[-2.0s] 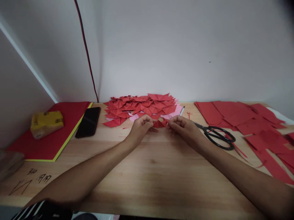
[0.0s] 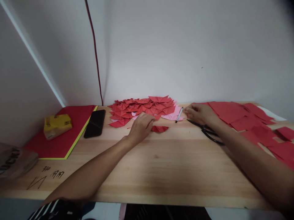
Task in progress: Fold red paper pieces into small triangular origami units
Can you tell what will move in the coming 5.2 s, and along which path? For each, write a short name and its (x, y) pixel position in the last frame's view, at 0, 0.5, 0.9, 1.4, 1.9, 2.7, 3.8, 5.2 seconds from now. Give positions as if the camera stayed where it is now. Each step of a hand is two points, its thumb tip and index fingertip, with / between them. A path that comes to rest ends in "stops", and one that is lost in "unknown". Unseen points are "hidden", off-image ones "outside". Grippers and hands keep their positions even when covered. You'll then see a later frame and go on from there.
white pen: (179, 114) (176, 117) (195, 100) (168, 114) (166, 116) (163, 118) stops
left hand: (152, 120)/(155, 122) (151, 126)/(155, 125) (160, 134)/(157, 128) (161, 132)/(158, 128) stops

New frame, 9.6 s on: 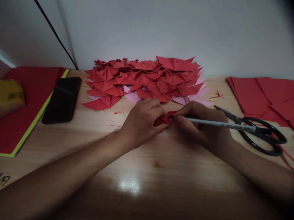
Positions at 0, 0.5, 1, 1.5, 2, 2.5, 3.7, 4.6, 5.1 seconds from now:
folded red origami unit: (165, 119) (165, 118) (165, 118) (168, 117) (171, 112) (171, 110) (131, 51) (125, 57) (125, 57)
white pen: (217, 123) (216, 123) (216, 124) (222, 118) (202, 116) (200, 116) (196, 113) (200, 115) (208, 92)
left hand: (169, 122)/(164, 119) (169, 121)/(164, 119) (169, 121)/(164, 119) (170, 123)/(167, 116) (172, 121)/(174, 106) (172, 119)/(168, 107) (128, 61)/(128, 52) (136, 117)/(143, 109) (149, 134)/(157, 130)
right hand: (178, 118)/(180, 122) (178, 117)/(180, 122) (178, 118)/(180, 121) (186, 107)/(185, 105) (182, 105)/(180, 103) (184, 102)/(182, 103) (192, 100)/(186, 106) (186, 107)/(183, 110) (214, 97)/(205, 85)

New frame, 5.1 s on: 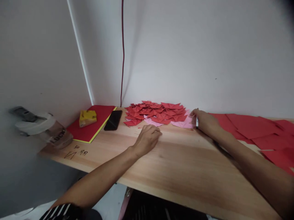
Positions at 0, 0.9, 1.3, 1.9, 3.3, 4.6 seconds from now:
stack of red paper squares: (226, 124) (226, 124) (224, 125) (224, 126) (233, 124) hidden

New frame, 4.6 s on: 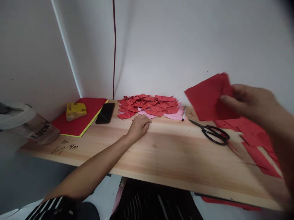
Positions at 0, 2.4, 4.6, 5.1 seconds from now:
stack of red paper squares: hidden (198, 100) (166, 130) (166, 130)
left hand: (149, 123)/(153, 124) (157, 130)/(158, 123) (159, 144)/(161, 128) (159, 144)/(161, 128)

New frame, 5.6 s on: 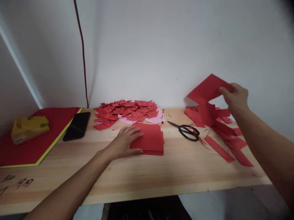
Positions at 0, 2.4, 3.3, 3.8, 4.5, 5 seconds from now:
bunch of red paper strips: (228, 151) (228, 151) (226, 144) (233, 132) (205, 112) (205, 112)

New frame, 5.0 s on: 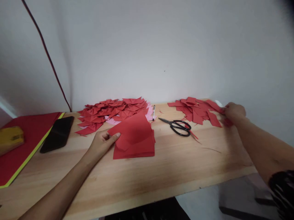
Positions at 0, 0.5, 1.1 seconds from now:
white paper scrap: hidden (208, 92) (167, 106)

